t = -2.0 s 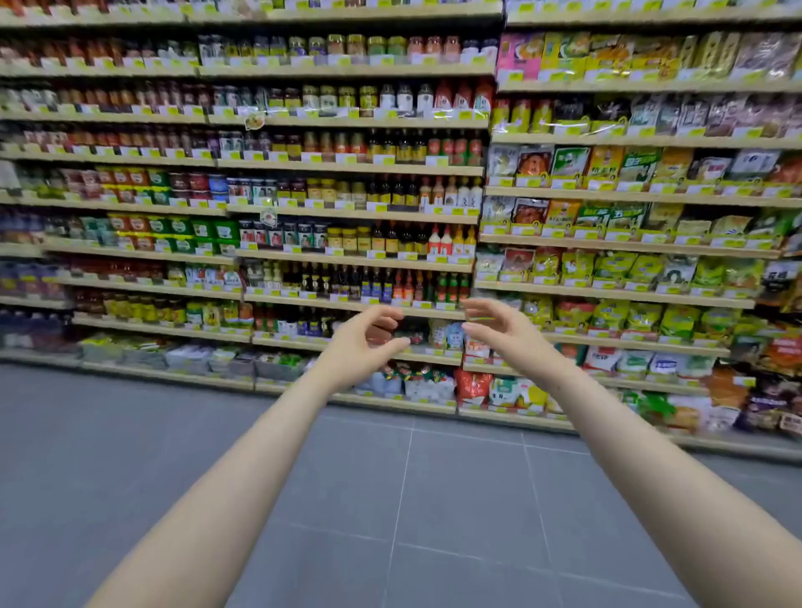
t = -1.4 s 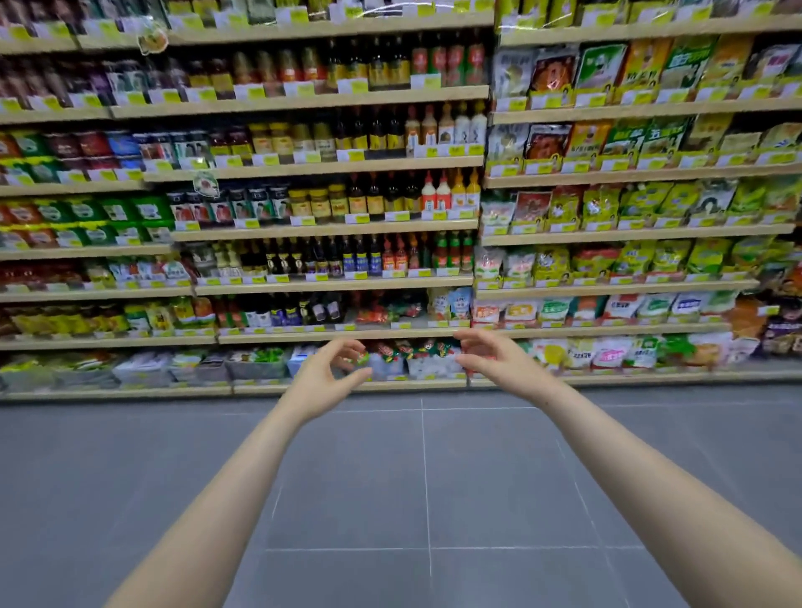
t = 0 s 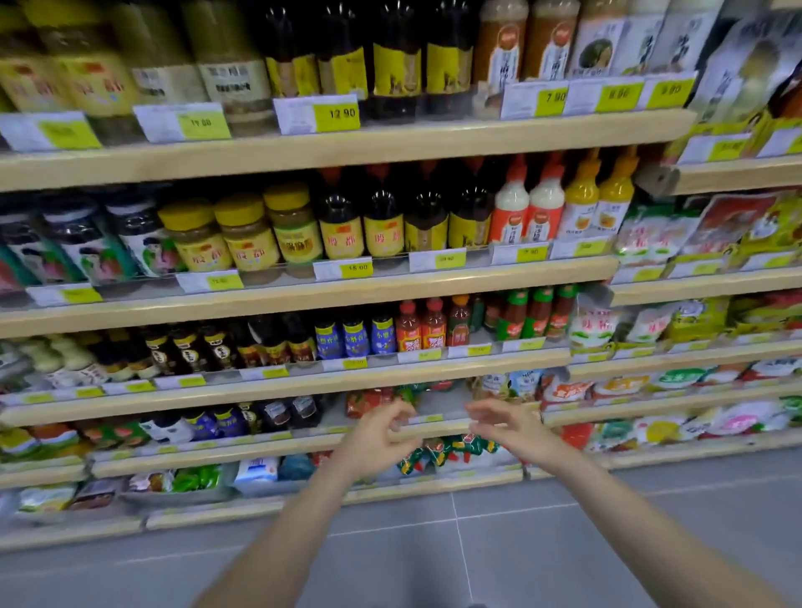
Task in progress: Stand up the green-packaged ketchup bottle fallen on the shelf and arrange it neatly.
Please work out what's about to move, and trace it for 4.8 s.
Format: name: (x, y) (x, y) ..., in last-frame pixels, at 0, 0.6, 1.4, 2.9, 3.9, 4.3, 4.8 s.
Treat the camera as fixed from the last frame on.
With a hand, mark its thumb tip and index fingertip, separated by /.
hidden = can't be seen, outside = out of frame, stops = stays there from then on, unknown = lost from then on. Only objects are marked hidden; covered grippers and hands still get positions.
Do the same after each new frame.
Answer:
red ketchup pouch with light green top: hidden (382, 387) (382, 387) (376, 390) (364, 380) stops
red ketchup pouch with light green top: (373, 401) (373, 401) (354, 413) (342, 404) (348, 410) stops
left hand: (420, 436)/(415, 413) (404, 420)/(400, 405) (370, 428)/(371, 412) (384, 429)/(380, 408) (414, 402)/(420, 387) (405, 393)/(412, 385) (408, 401)/(412, 388)
right hand: (466, 423)/(460, 406) (417, 414)/(415, 400) (371, 429)/(373, 421) (385, 395)/(373, 379) (434, 403)/(426, 384) (419, 414)/(418, 384) (415, 415)/(413, 395)

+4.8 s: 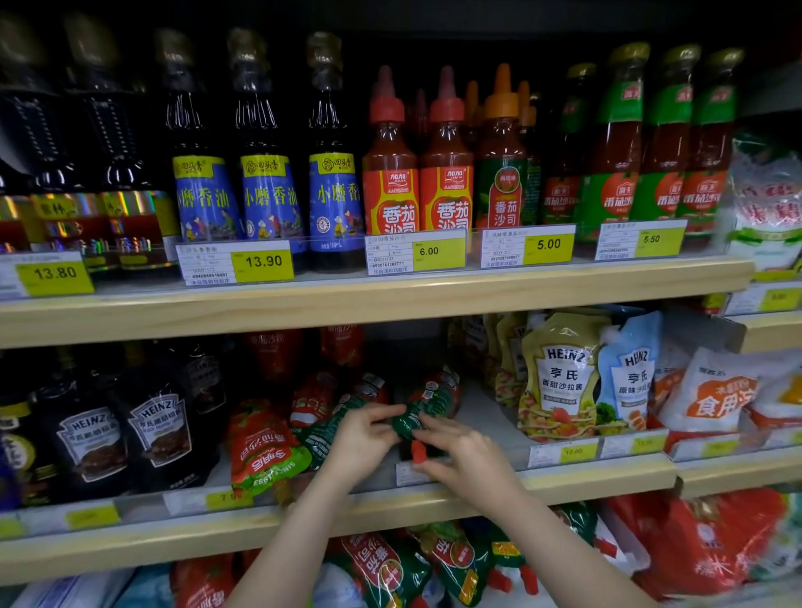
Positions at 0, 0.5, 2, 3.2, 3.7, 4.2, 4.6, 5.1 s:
dark green ketchup pouch: (427, 409) (423, 407) (447, 388) (466, 362) stops
dark green ketchup pouch: (341, 416) (341, 416) (341, 416) (341, 416) (341, 416) (317, 416) (344, 411) (354, 417)
left hand: (397, 432)/(405, 406) (418, 424)/(418, 389) (457, 427)/(436, 388) (367, 492)/(356, 453) (334, 481)/(327, 434) (297, 497)/(296, 445) (321, 480)/(316, 445) (364, 468)/(358, 407)
right hand: (411, 458)/(408, 417) (440, 402)/(427, 392) (469, 360)/(459, 375) (451, 387)/(481, 366) (399, 440)/(417, 383) (324, 437)/(315, 432) (356, 465)/(349, 415) (374, 440)/(366, 406)

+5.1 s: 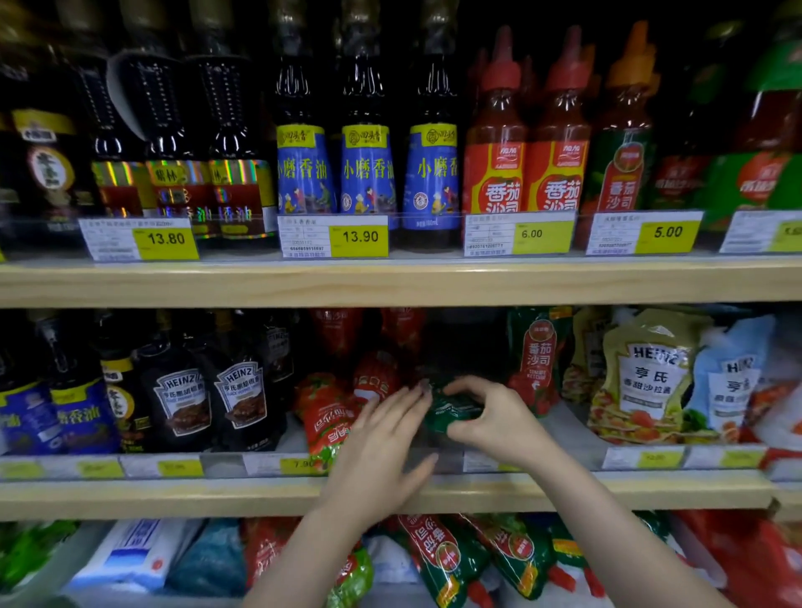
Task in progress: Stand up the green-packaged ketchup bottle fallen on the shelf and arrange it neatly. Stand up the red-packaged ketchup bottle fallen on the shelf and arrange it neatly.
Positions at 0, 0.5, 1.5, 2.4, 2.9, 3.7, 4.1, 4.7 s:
dark green ketchup pouch: (451, 404) (464, 406) (468, 364) (468, 354) stops
red ketchup pouch with light green top: (375, 380) (375, 380) (375, 380) (375, 380) (375, 380) (382, 398) (390, 393) (397, 405)
left hand: (436, 452)/(430, 391) (483, 410)/(484, 391) (480, 396)/(451, 364) (386, 464)/(381, 423) (321, 479)/(321, 444) (344, 483)/(343, 436) (388, 440)/(383, 397) (379, 380)/(384, 378)
right hand: (447, 425)/(438, 390) (482, 406)/(475, 372) (572, 435)/(563, 432) (448, 441)/(442, 417) (352, 425)/(341, 406) (387, 449)/(395, 401) (419, 413)/(414, 405) (426, 380)/(425, 372)

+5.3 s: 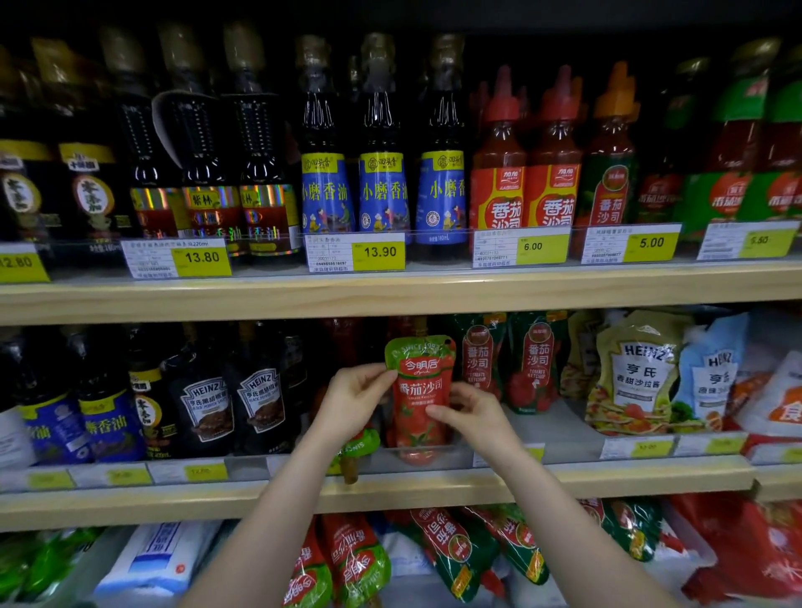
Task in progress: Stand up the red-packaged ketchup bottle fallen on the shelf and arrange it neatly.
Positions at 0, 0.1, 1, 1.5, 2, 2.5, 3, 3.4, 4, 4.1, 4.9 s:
red ketchup pouch with light green top: (420, 397) (418, 395) (404, 361) stops
red ketchup pouch with light green top: (353, 439) (353, 439) (353, 439) (353, 439) (355, 424) (420, 423) (396, 409) (357, 398) (349, 383) (348, 379) (346, 359)
left hand: (396, 372)/(410, 369) (386, 383)/(398, 377) (336, 442)/(337, 416) (336, 443)/(337, 417) (345, 448)/(348, 415) (417, 444)/(407, 387) (393, 440)/(386, 398) (373, 415)/(354, 394) (370, 415)/(317, 370) (375, 414)/(317, 371) (372, 385)/(311, 360)
right hand: (426, 407)/(428, 391) (423, 405)/(430, 391) (404, 389)/(427, 370) (403, 404)/(418, 384) (381, 430)/(390, 401) (437, 426)/(439, 398) (413, 396)/(400, 369) (380, 365)/(375, 364) (430, 400)/(430, 395) (454, 411)/(456, 407) (451, 414)/(457, 417)

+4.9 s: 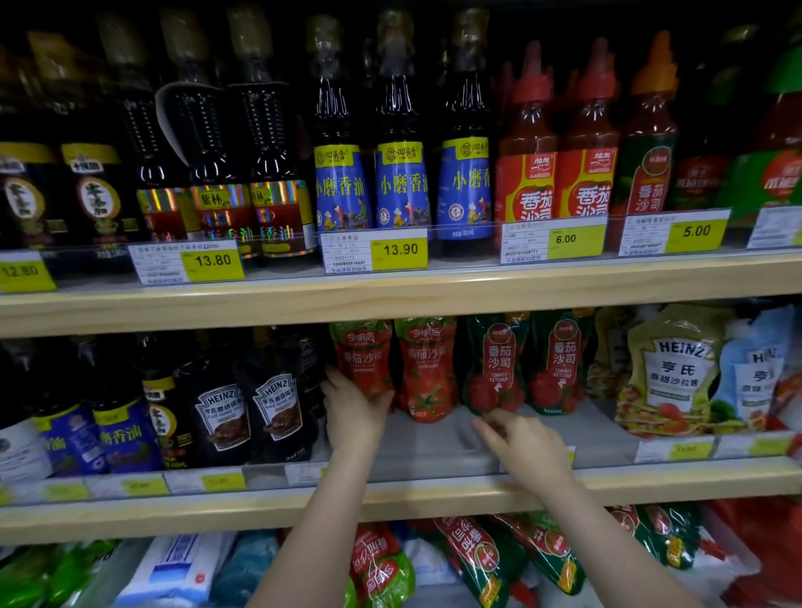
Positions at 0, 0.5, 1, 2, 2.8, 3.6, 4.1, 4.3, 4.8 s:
red ketchup pouch with light green top: (363, 364) (346, 377) stops
red ketchup pouch with light green top: (317, 590) (317, 590) (317, 590) (347, 564) (397, 436) (378, 428) (392, 435) (391, 431) (387, 418)
left hand: (390, 389)/(326, 364) (362, 524)/(354, 472) outside/(346, 599) (331, 474)/(327, 495) (406, 498)/(405, 449) (381, 431)/(392, 433) (396, 431)/(408, 439) (394, 433)/(406, 438) (400, 440)/(395, 423)
right hand: (474, 418)/(479, 421) (428, 485)/(429, 451) (415, 483)/(423, 448) (336, 578)/(332, 548) (418, 431)/(418, 387) (432, 489)/(430, 445) (438, 456)/(450, 452) (435, 463)/(441, 457) (449, 467)/(443, 442)

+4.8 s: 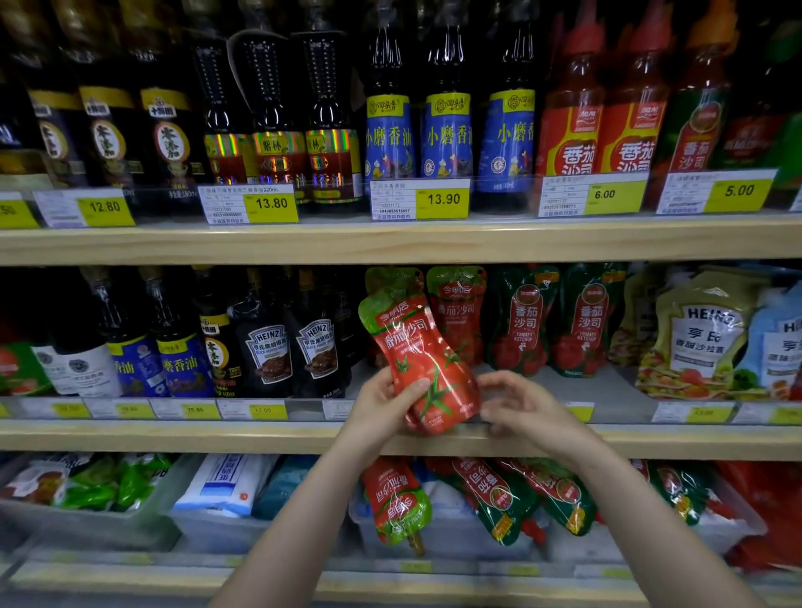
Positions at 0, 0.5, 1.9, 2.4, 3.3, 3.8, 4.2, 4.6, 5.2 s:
red ketchup pouch with light green top: (420, 360) (403, 329) (369, 323) (362, 320) (396, 327) stops
red ketchup pouch with light green top: (397, 500) (397, 500) (397, 500) (397, 500) (397, 500) (390, 480) (396, 470) (450, 427) (462, 378)
left hand: (431, 380)/(425, 367) (402, 357)/(401, 331) (333, 400)/(332, 401) (332, 401)/(334, 400) (413, 587)/(419, 506) (389, 497)/(403, 467) (390, 418)/(388, 433) (435, 357)/(428, 334) (478, 421)/(469, 376)
right hand: (475, 408)/(470, 385) (404, 360)/(411, 326) (394, 358)/(420, 334) (398, 373)/(376, 352) (514, 429)/(502, 396) (512, 425)/(498, 395) (461, 453)/(459, 400) (456, 431)/(448, 409) (476, 354)/(483, 324)

